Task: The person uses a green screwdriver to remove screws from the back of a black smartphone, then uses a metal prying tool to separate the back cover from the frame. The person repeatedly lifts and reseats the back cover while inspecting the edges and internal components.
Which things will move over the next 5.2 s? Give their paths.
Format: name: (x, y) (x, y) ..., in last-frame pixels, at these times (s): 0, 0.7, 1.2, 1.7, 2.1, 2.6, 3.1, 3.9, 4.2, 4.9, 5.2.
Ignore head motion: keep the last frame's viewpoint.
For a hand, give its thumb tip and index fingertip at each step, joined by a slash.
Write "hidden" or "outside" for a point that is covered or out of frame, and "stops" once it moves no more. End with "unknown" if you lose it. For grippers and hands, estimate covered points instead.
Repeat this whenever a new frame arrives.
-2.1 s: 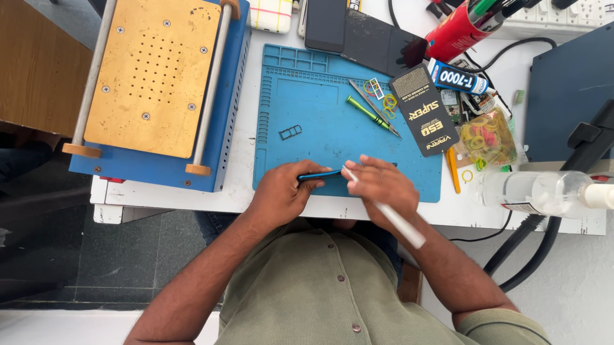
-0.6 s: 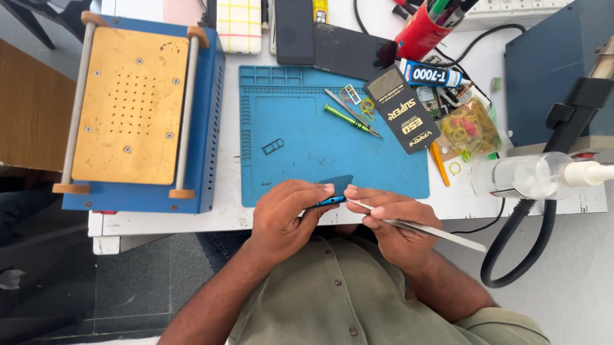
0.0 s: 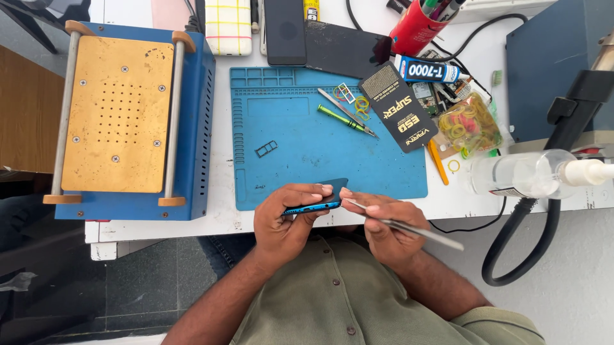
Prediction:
black smartphone with blue edges: (317, 198) (307, 199) (301, 195) (308, 187) (312, 187) (315, 187) (315, 182) (282, 195) (287, 187) (306, 181) (306, 184)
long metal tweezers (prying tool): (403, 225) (391, 206) (386, 196) (392, 202) (406, 186) (412, 208) (391, 210) (359, 192) (376, 190) (355, 193) (347, 197)
left hand: (323, 207)/(319, 198) (319, 199)/(315, 193) (313, 198)/(307, 192) (315, 192)/(310, 187) (319, 189)/(315, 186) (318, 190)/(315, 187) (323, 184)/(320, 176) (270, 210)/(265, 200) (273, 201)/(270, 188) (304, 203)/(296, 169) (297, 202)/(300, 186)
right hand: (369, 221)/(369, 207) (371, 213)/(363, 200) (367, 208)/(357, 189) (369, 208)/(362, 195) (378, 194)/(372, 182) (376, 205)/(369, 194) (356, 200)/(360, 189) (338, 190)/(329, 169) (361, 185)/(352, 166) (335, 190)/(328, 173) (326, 198)/(319, 181)

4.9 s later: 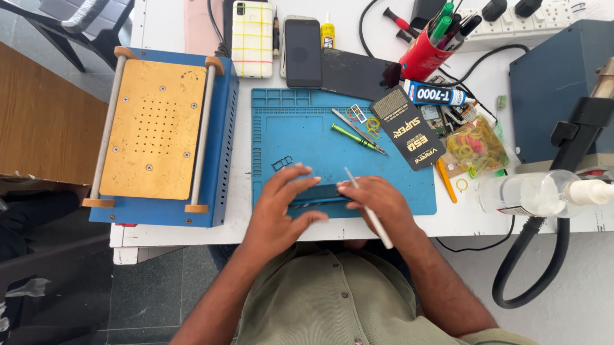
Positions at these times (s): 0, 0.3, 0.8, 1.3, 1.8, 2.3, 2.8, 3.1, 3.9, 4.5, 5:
long metal tweezers (prying tool): (368, 208) (360, 212) (360, 210) (392, 208) (369, 235) (382, 229) (399, 227) (412, 219) (414, 217) (390, 205) (389, 202)
left hand: (319, 216)/(313, 184) (313, 215)/(315, 199) (314, 205)/(314, 198) (314, 202)/(312, 198) (314, 204)/(313, 199) (314, 204)/(312, 199) (312, 201)/(312, 198) (312, 201)/(312, 198) (314, 203)/(312, 198) (313, 200)/(313, 195) (346, 194)/(342, 188)
right hand: (349, 205)/(343, 188) (339, 212)/(334, 196) (339, 209)/(332, 188) (375, 206)/(374, 174) (343, 227)/(345, 218) (354, 214)/(356, 212) (370, 216)/(372, 209) (390, 209)/(391, 201) (382, 206)/(383, 198) (365, 193)/(366, 183) (365, 191)/(364, 179)

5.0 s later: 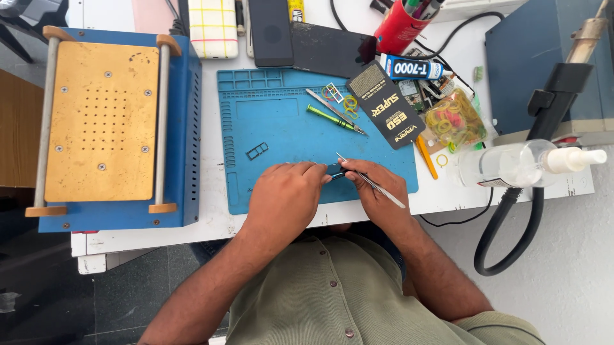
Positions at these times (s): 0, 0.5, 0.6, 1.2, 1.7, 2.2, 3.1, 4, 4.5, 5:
black smartphone with blue edges: (312, 177) (313, 174) (313, 174) (313, 176) (314, 178) (314, 176) (324, 170) (325, 159) stops
long metal tweezers (prying tool): (371, 182) (401, 173) (403, 175) (408, 172) (414, 172) (402, 181) (372, 210) (387, 213) (368, 213) (365, 216)
left hand: (327, 178)/(322, 172) (332, 177)/(317, 182) (332, 177)/(318, 182) (333, 181)/(318, 184) (332, 181)/(319, 185) (332, 179)/(316, 185) (332, 172)/(314, 180) (322, 148)/(296, 119) (322, 144)/(292, 126) (332, 151)/(287, 128)
right hand: (346, 173)/(345, 161) (376, 168)/(373, 154) (379, 172)/(375, 161) (377, 178)/(385, 164) (389, 176)/(385, 161) (372, 180)/(373, 170) (354, 176)/(353, 179) (363, 206)/(358, 188) (336, 208)/(347, 173) (343, 208)/(353, 172)

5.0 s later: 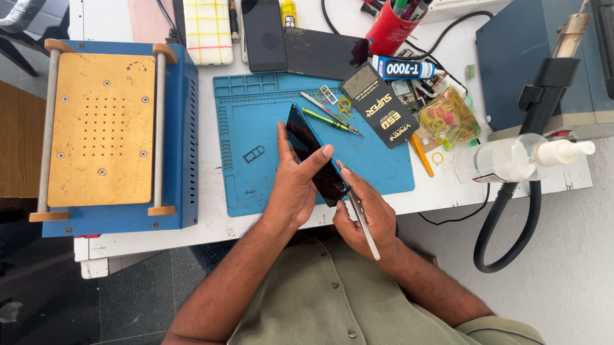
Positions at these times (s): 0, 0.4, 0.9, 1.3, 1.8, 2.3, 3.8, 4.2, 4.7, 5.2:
black smartphone with blue edges: (317, 156) (315, 155) (317, 161) (338, 179) (333, 177) (332, 177) (351, 188) (340, 173) (339, 181) (327, 189)
long metal tweezers (prying tool): (361, 214) (367, 216) (376, 205) (450, 192) (407, 168) (404, 174) (420, 193) (418, 175) (424, 171) (423, 182)
left hand: (325, 150)/(283, 130) (334, 159)/(276, 121) (321, 176)/(325, 142) (338, 192)/(341, 173) (339, 188)/(338, 177) (340, 187)/(339, 174) (347, 204)/(343, 194) (330, 183)/(332, 174) (348, 197)/(330, 184) (331, 193)/(319, 184)
right hand: (339, 206)/(347, 170) (344, 204)/(350, 174) (351, 192)/(349, 172) (417, 189)/(422, 174) (362, 165)/(367, 153) (360, 170)/(365, 159) (382, 185)/(384, 173) (380, 165)/(383, 158) (389, 171)/(389, 166) (389, 181)/(389, 175)

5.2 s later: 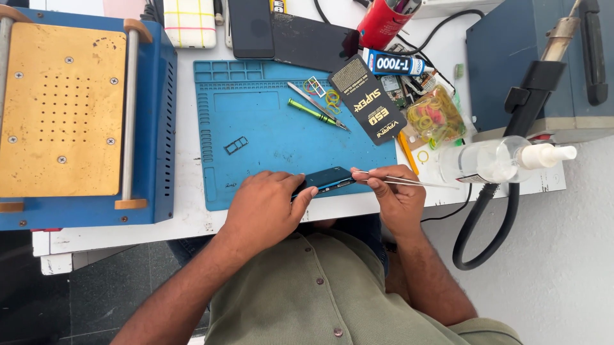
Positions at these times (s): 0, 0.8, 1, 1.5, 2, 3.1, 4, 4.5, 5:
long metal tweezers (prying tool): (406, 181) (407, 196) (405, 197) (418, 208) (386, 177) (403, 206) (382, 207) stops
left hand: (312, 190)/(301, 180) (312, 191)/(301, 181) (312, 191)/(300, 181) (311, 189)/(299, 180) (310, 176)/(298, 184) (312, 183)/(299, 180) stops
right hand: (372, 179)/(373, 172) (374, 190)/(375, 183) (374, 191)/(376, 185) (396, 203)/(390, 193) (365, 167)/(364, 152) (370, 212)/(378, 194) (346, 206)/(354, 192) (342, 208)/(352, 193) (348, 210)/(356, 195)

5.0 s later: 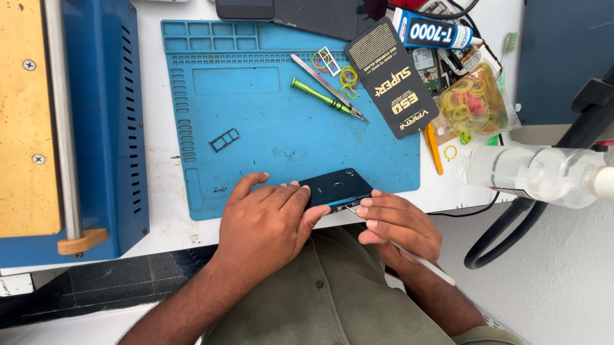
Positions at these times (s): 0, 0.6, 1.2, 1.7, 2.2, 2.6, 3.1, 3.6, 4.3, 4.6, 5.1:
black smartphone with blue edges: (317, 193) (321, 200) (331, 191) (315, 188) (305, 186) (295, 192) (282, 196) (288, 198) (283, 208) (299, 194) (289, 191)
long metal tweezers (prying tool): (402, 247) (364, 207) (350, 182) (356, 174) (338, 179) (339, 178) (339, 176) (339, 181) (307, 203) (277, 198) (291, 185)
left hand: (323, 210)/(303, 195) (322, 211)/(307, 196) (317, 197)/(322, 193) (299, 197)/(302, 187) (298, 191)/(300, 182) (279, 195)/(277, 196) (260, 201)/(257, 194) (268, 208)/(263, 202) (255, 210)/(255, 194) (252, 202)/(248, 200) (258, 209)/(247, 186)
right hand: (363, 241)/(374, 224) (335, 215)/(341, 197) (341, 184)/(340, 191) (328, 185)/(331, 175) (315, 187)/(314, 176) (314, 190)/(315, 179) (313, 190)/(313, 178) (311, 194)/(314, 182) (286, 219)/(283, 200) (267, 205)/(262, 198) (274, 200)/(272, 189)

